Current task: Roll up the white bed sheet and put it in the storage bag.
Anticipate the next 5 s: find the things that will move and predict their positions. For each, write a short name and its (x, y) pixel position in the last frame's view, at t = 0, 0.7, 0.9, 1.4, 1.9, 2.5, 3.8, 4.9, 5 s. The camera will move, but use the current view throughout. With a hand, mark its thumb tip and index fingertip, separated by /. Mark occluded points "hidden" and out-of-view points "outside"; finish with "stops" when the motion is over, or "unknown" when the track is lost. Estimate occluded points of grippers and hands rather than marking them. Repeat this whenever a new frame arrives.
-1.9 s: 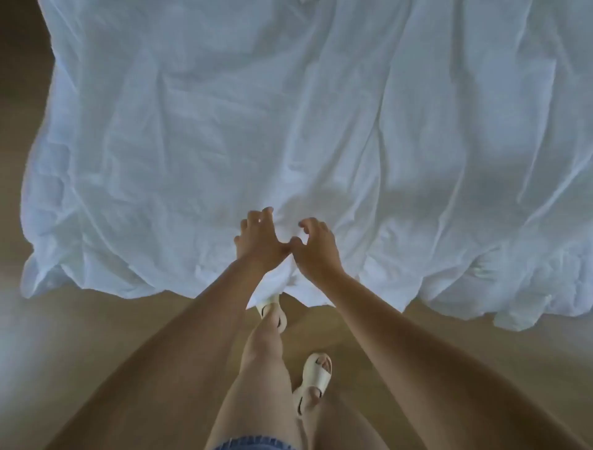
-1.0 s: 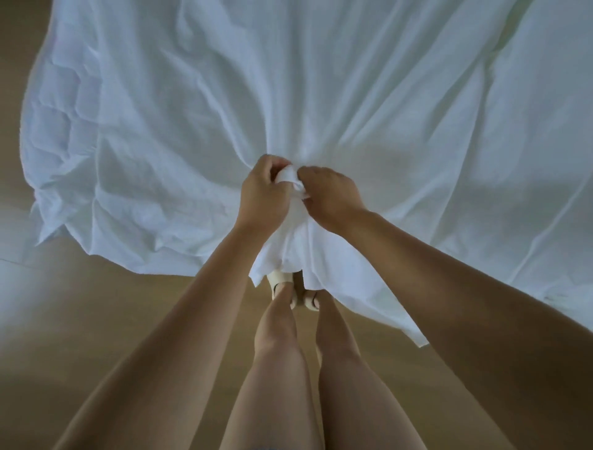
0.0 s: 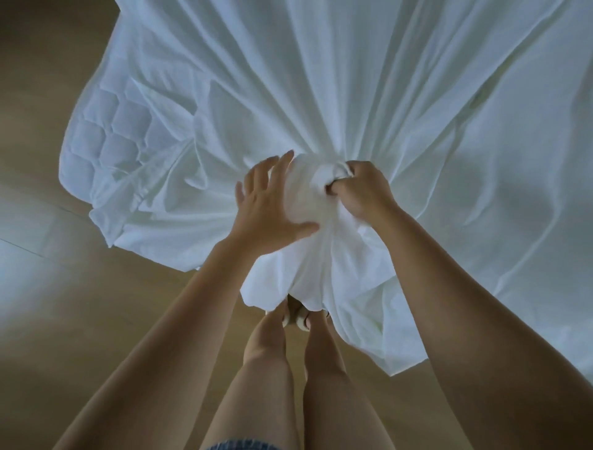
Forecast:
white bed sheet: (320, 135) (353, 123) (341, 118) (320, 131) (317, 137) (287, 120) (260, 107) (330, 123) (336, 125)
left hand: (317, 222)/(287, 153) (355, 143)/(369, 168) (335, 138)/(338, 161) (336, 244)/(310, 137) (316, 195)/(319, 206) (246, 204)/(233, 172) (254, 164)/(249, 166) (320, 223)/(341, 159) (322, 209)/(339, 171)
right hand: (329, 187)/(331, 188) (319, 220)/(323, 184) (313, 191)/(313, 193) (304, 198)/(294, 197) (290, 236)/(305, 167) (245, 176)/(269, 163) (229, 208)/(252, 126) (335, 174)/(320, 176) (334, 178)/(349, 173)

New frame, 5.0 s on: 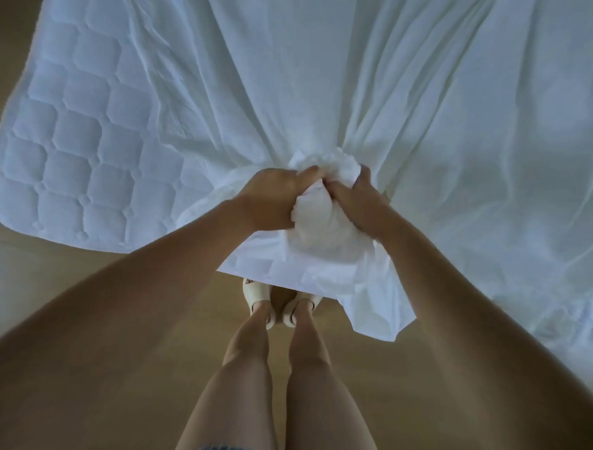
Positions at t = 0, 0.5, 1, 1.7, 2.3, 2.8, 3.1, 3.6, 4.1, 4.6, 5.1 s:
white bed sheet: (315, 125) (322, 126) (320, 121) (308, 126) (319, 131) (348, 141) (401, 163) (425, 120) (389, 119) (368, 92) (334, 97)
left hand: (310, 212)/(322, 172) (303, 205)/(305, 130) (325, 190)/(333, 150) (311, 229)/(325, 160) (315, 217)/(329, 181) (359, 246)/(390, 186) (367, 244)/(397, 182) (392, 218)/(374, 98) (371, 216)/(350, 145) (341, 210)/(311, 142) (320, 234)/(314, 166)
right hand: (319, 180)/(331, 172) (306, 214)/(321, 153) (325, 180)/(353, 135) (311, 205)/(310, 183) (314, 245)/(335, 172) (350, 243)/(376, 183) (411, 281)/(459, 232) (369, 145)/(371, 146) (395, 174)/(430, 142) (362, 140)/(365, 149) (316, 152)/(323, 130)

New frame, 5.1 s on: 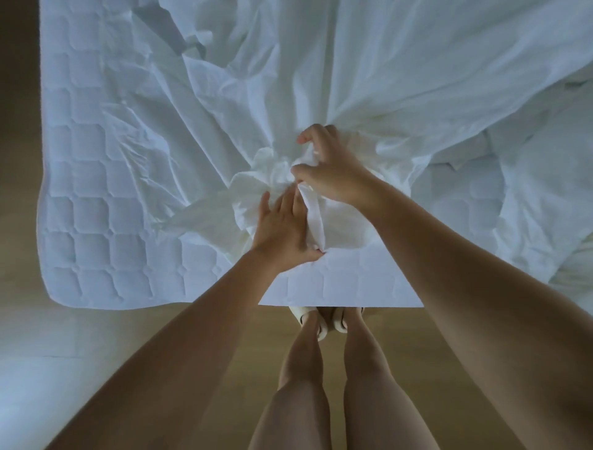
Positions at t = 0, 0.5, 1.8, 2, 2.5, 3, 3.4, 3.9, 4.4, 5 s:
white bed sheet: (296, 107) (292, 122) (378, 100) (377, 105) (371, 109) (385, 121) (405, 131) (441, 114) (430, 93) (425, 96)
left hand: (327, 248)/(302, 181) (306, 229)/(272, 191) (347, 225)/(353, 182) (342, 215)/(351, 173) (326, 216)/(337, 173) (353, 224)/(341, 171) (350, 232)/(369, 196) (396, 206)/(413, 173) (376, 200)/(427, 133) (352, 184)/(379, 142)
right hand: (293, 170)/(296, 144) (328, 236)/(302, 169) (343, 230)/(366, 150) (336, 223)/(343, 154) (344, 244)/(351, 165) (359, 246)/(352, 192) (372, 237)/(378, 207) (390, 235)/(429, 169) (404, 178)/(442, 118) (375, 192)/(395, 138)

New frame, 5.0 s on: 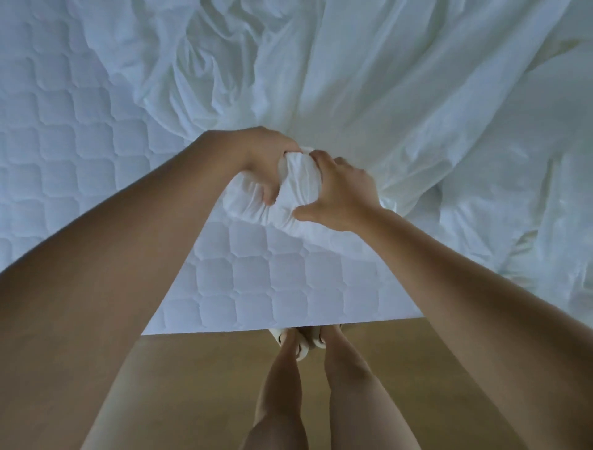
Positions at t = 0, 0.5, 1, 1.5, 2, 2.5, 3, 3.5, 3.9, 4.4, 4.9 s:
white bed sheet: (329, 116) (262, 145) (290, 134) (341, 117) (341, 126) (338, 126) (316, 132) (285, 183) (283, 184) (292, 170) (309, 153)
left hand: (271, 205)/(300, 162) (210, 208)/(119, 195) (245, 165)/(215, 159) (318, 130)/(278, 144) (283, 214)/(323, 145) (292, 192)/(317, 125) (290, 177)/(313, 119) (214, 284)/(247, 208) (235, 271)/(244, 235) (254, 272)/(278, 186) (311, 181)/(292, 125)
right hand: (293, 212)/(312, 157) (225, 231)/(240, 188) (269, 229)/(279, 189) (280, 220)/(312, 145) (311, 168)/(345, 112) (320, 194)/(341, 129) (304, 191)/(321, 129) (245, 272)/(230, 244) (223, 296)/(255, 208) (259, 233)/(282, 181) (286, 221)/(321, 145)

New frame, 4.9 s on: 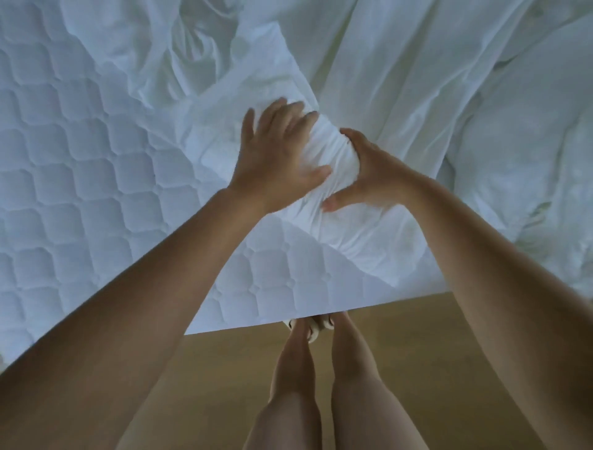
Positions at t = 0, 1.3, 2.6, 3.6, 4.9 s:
white bed sheet: (329, 139) (219, 206) (313, 114) (262, 181) (267, 102)
left hand: (335, 170)/(307, 111) (201, 227)/(128, 252) (303, 129)/(234, 115) (224, 204)/(171, 248) (281, 121)/(252, 45)
right hand: (313, 213)/(335, 130) (211, 262)/(227, 203) (316, 200)/(325, 105) (265, 246)/(240, 174) (268, 168)/(281, 66)

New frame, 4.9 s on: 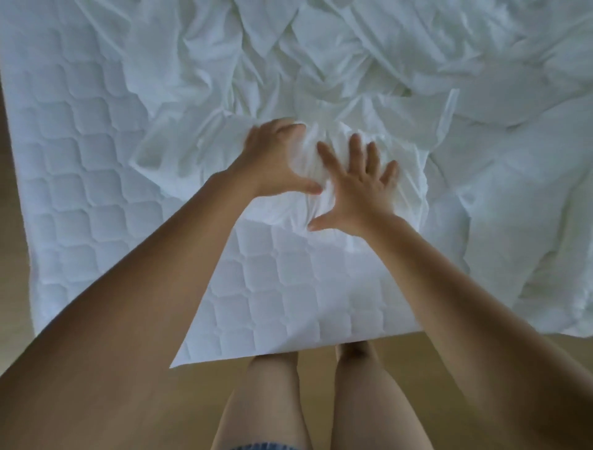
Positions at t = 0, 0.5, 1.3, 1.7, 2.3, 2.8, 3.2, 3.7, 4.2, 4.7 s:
white bed sheet: (310, 167) (296, 167) (315, 156) (321, 153) (336, 148) (315, 187) (310, 188) (299, 202) (292, 210) outside
left hand: (324, 186)/(299, 117) (256, 146)/(213, 127) (273, 120)/(276, 135) (287, 113)/(279, 140) (311, 86)/(284, 117) (296, 133)/(268, 161) (282, 139)/(277, 160) (261, 159)/(251, 177) (241, 169)/(227, 174) outside
right hand: (309, 223)/(324, 138) (307, 207)/(325, 124) (346, 158)/(429, 121) (355, 146)/(412, 123) (372, 139)/(415, 123) (356, 180)/(359, 177) (364, 153)/(358, 171) (354, 166)/(342, 195) (345, 172)/(350, 190) (261, 374)/(286, 285)

